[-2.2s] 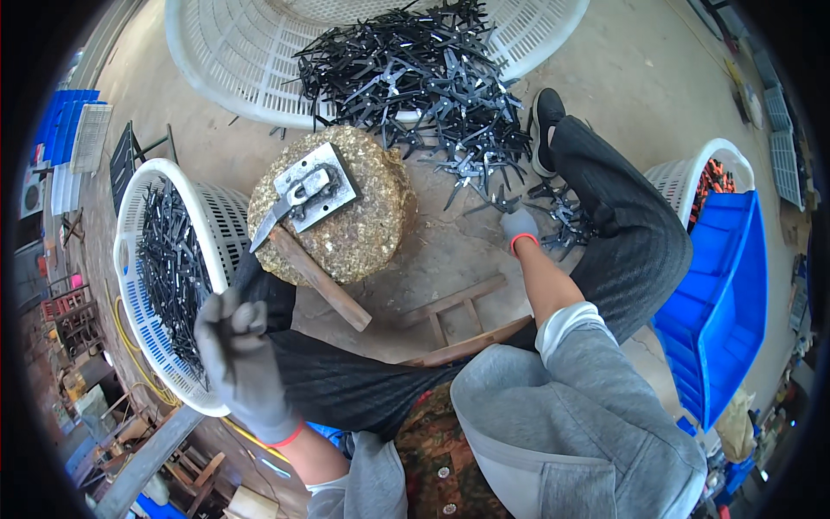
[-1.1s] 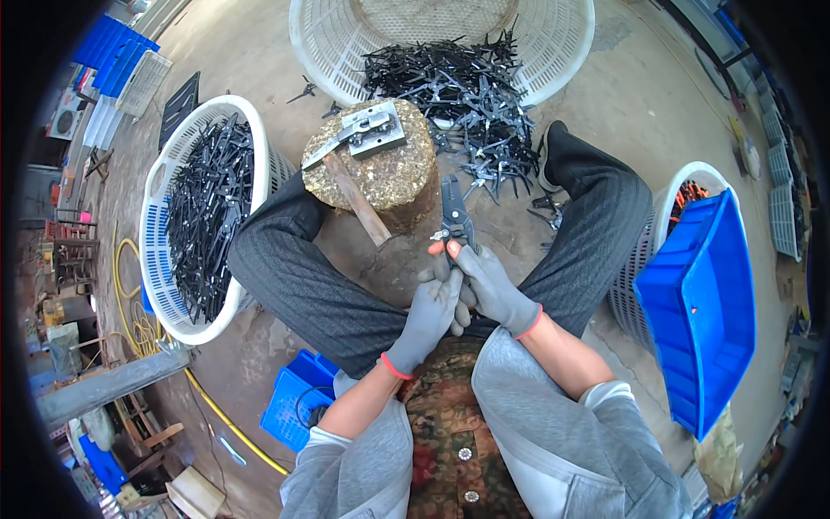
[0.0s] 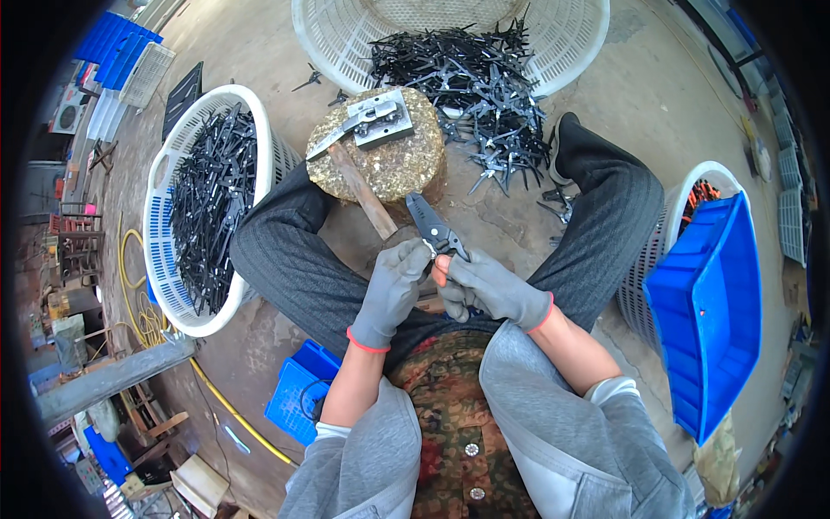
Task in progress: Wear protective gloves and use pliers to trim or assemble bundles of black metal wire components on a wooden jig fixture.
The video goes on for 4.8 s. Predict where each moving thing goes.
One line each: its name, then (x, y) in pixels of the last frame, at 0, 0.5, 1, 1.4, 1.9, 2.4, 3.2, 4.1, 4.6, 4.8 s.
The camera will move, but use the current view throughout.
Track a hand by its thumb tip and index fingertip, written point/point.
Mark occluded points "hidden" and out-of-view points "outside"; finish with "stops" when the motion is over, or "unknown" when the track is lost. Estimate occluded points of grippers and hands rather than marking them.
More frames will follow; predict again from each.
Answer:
black metal pliers: (438, 239) (437, 212) (391, 35) (399, 88) (389, 147) hidden hidden hidden hidden hidden
black metal pliers: hidden hidden hidden hidden hidden (492, 160) (493, 174) (472, 177) (470, 198) (479, 209)
left hand: (423, 244)/(443, 248) (424, 231)/(440, 233) (442, 248)/(460, 247) (434, 241)/(454, 241) (358, 165)/(388, 156) (213, 208)/(221, 185) (284, 145)/(304, 133) (451, 233)/(457, 231) (435, 242)/(448, 255) (438, 250)/(448, 262)
right hand: (444, 256)/(445, 283) (440, 227)/(440, 251) (397, 64)/(413, 80) (397, 105)/(410, 126) (398, 169)/(410, 200) (478, 180)/(467, 190) (483, 192)/(482, 187) (466, 203)/(471, 201) (511, 202)/(482, 219) (489, 223)/(459, 233)

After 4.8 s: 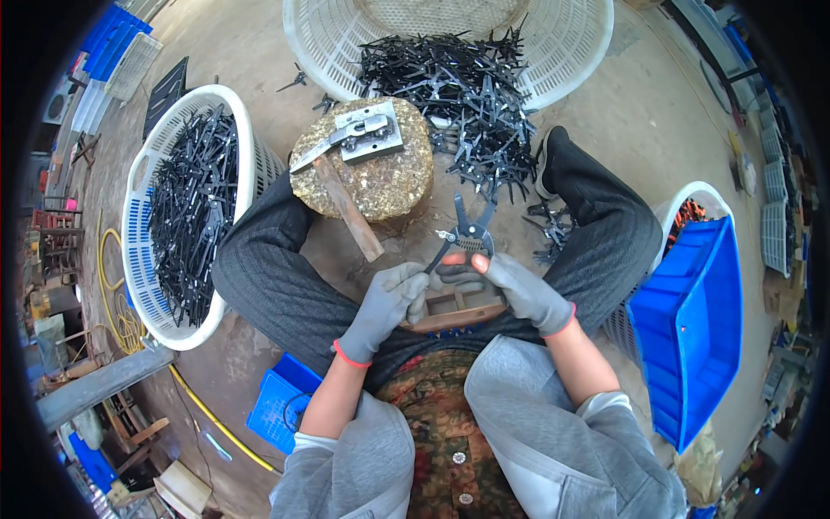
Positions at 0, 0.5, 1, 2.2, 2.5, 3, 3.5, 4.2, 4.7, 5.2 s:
black metal pliers: (469, 235) (471, 237) (446, 269) (262, 185) hidden hidden hidden hidden hidden hidden
black metal pliers: hidden hidden hidden hidden hidden hidden (472, 189) (470, 200) (486, 205) (485, 268)
left hand: (427, 275)/(436, 286) (442, 288)/(450, 291) (435, 292)/(453, 285) (230, 208)/(247, 194) (200, 230)/(214, 197) (273, 199)/(296, 180) (362, 225)/(386, 216) (456, 280)/(463, 279) (454, 272)/(459, 268) (463, 292)/(465, 266)
right hand: (481, 252)/(448, 258) (466, 254)/(448, 258) (452, 285)/(448, 309) (471, 178)/(453, 194) (498, 191)/(491, 196) (483, 211)/(484, 205) (468, 189)/(471, 184) (475, 204)/(482, 195) (493, 208)/(497, 202) (475, 233)/(474, 240)

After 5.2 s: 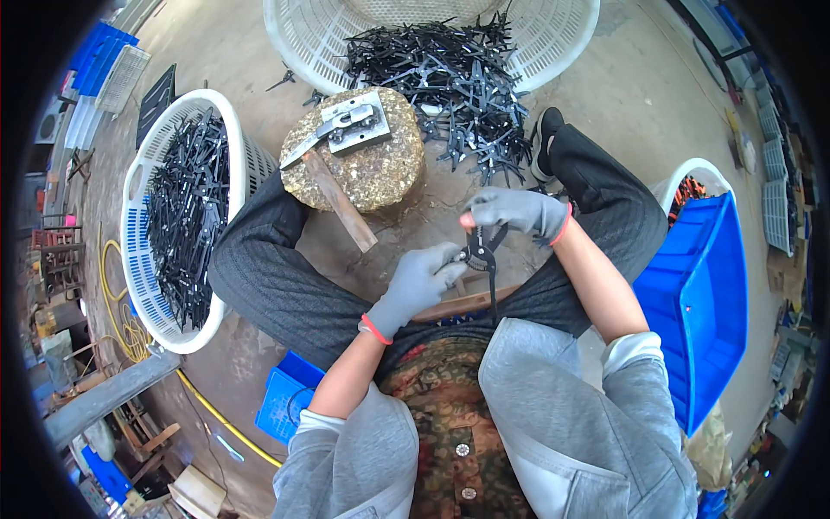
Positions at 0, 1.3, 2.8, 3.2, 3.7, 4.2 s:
black metal pliers: (481, 253) (467, 231) (415, 258) hidden hidden hidden
black metal pliers: hidden hidden hidden hidden (496, 172) (490, 155)
left hand: (461, 279)/(461, 253) (447, 283)/(453, 304) (407, 252)/(419, 249) (177, 237)/(186, 204) (245, 174)/(270, 151) (267, 170)/(297, 153)
right hand: (469, 217)/(469, 225) (470, 248)/(444, 246) (419, 281)/(429, 300) (468, 161)/(457, 169) (498, 184)/(503, 189) (490, 135)/(492, 141)

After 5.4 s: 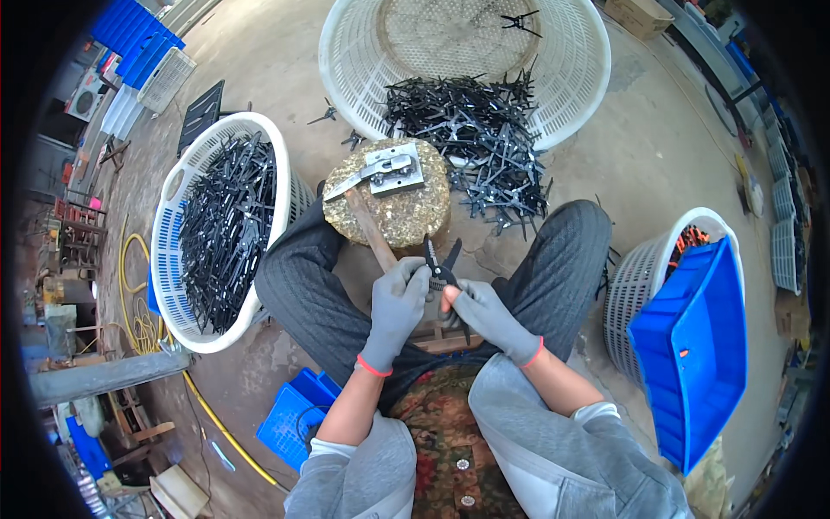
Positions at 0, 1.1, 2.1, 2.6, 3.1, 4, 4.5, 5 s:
black metal pliers: (442, 274) (450, 261) (440, 227) (444, 154) (411, 249) hidden hidden hidden
black metal pliers: hidden hidden hidden hidden hidden hidden (502, 146) (470, 250)
left hand: (425, 271)/(425, 263) (386, 284)/(397, 277) (410, 270)/(421, 264) (405, 273)/(421, 269) (402, 238)/(415, 248) (337, 244)/(356, 236) (378, 242)/(394, 237) (435, 281)/(446, 290)
right hand: (445, 287)/(444, 309) (448, 268)/(431, 283) (434, 238)/(437, 255) (440, 161)/(455, 158) (417, 268)/(428, 283) (484, 198)/(481, 192) (500, 155)/(504, 158) (477, 227)/(480, 234)

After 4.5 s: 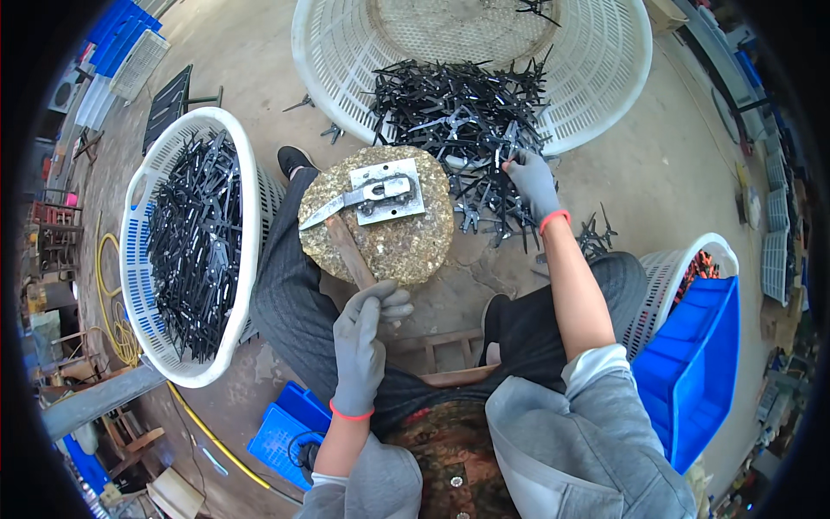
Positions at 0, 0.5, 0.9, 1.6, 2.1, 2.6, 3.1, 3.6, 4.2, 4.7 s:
black metal pliers: (508, 153) (476, 298) (459, 326) (470, 315) (486, 306) (468, 313) (438, 344) (430, 342) hidden hidden
left hand: (368, 299)/(386, 285) (435, 338)/(447, 341) (440, 348)/(444, 341) (433, 358)/(445, 375) (463, 363)/(467, 378) (413, 343)/(433, 334) (423, 351)/(440, 345) (403, 340)/(419, 322) (239, 277)/(255, 247) (342, 287)/(368, 270)
right hand: (506, 164)/(510, 167) (485, 272)/(488, 277) (468, 332)/(464, 347) (483, 317)/(469, 331) (473, 329)/(451, 337) (469, 326)/(453, 352) (438, 369)/(448, 393) (435, 357)/(445, 380) (482, 203)/(473, 207) (517, 208)/(522, 201)

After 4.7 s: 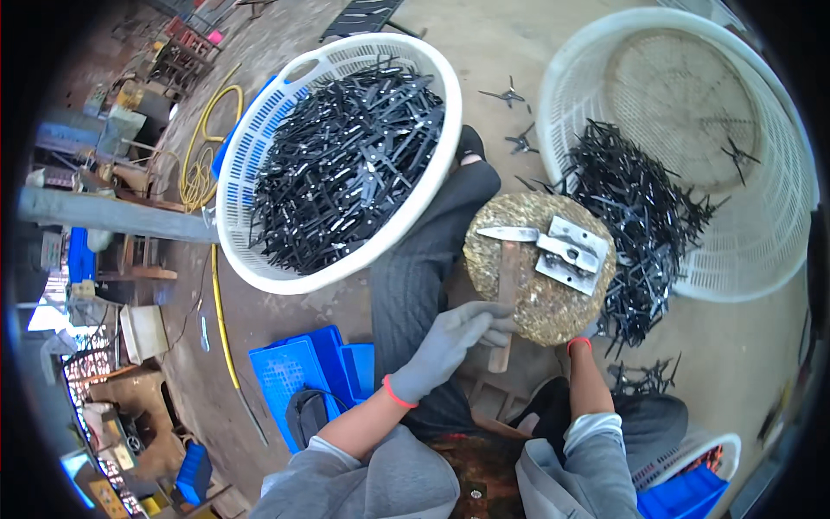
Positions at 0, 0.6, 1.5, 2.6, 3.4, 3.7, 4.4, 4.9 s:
black metal pliers: hidden hidden (551, 383) (555, 381) (531, 379) (529, 391) (526, 390) (521, 387)
left hand: (489, 315)/(505, 311) (490, 332)/(504, 326) (517, 405)/(511, 395) (516, 412)/(508, 419) (517, 400)/(522, 370) (510, 404)/(516, 389) (516, 395)/(520, 388) (515, 396)/(521, 393)
right hand: (575, 308)/(580, 304) (558, 298)/(555, 294) (569, 407)/(560, 392) (564, 403)/(527, 381) (535, 397)/(503, 388) (527, 417)/(511, 425) (519, 414)/(502, 423) (511, 404)/(498, 417)

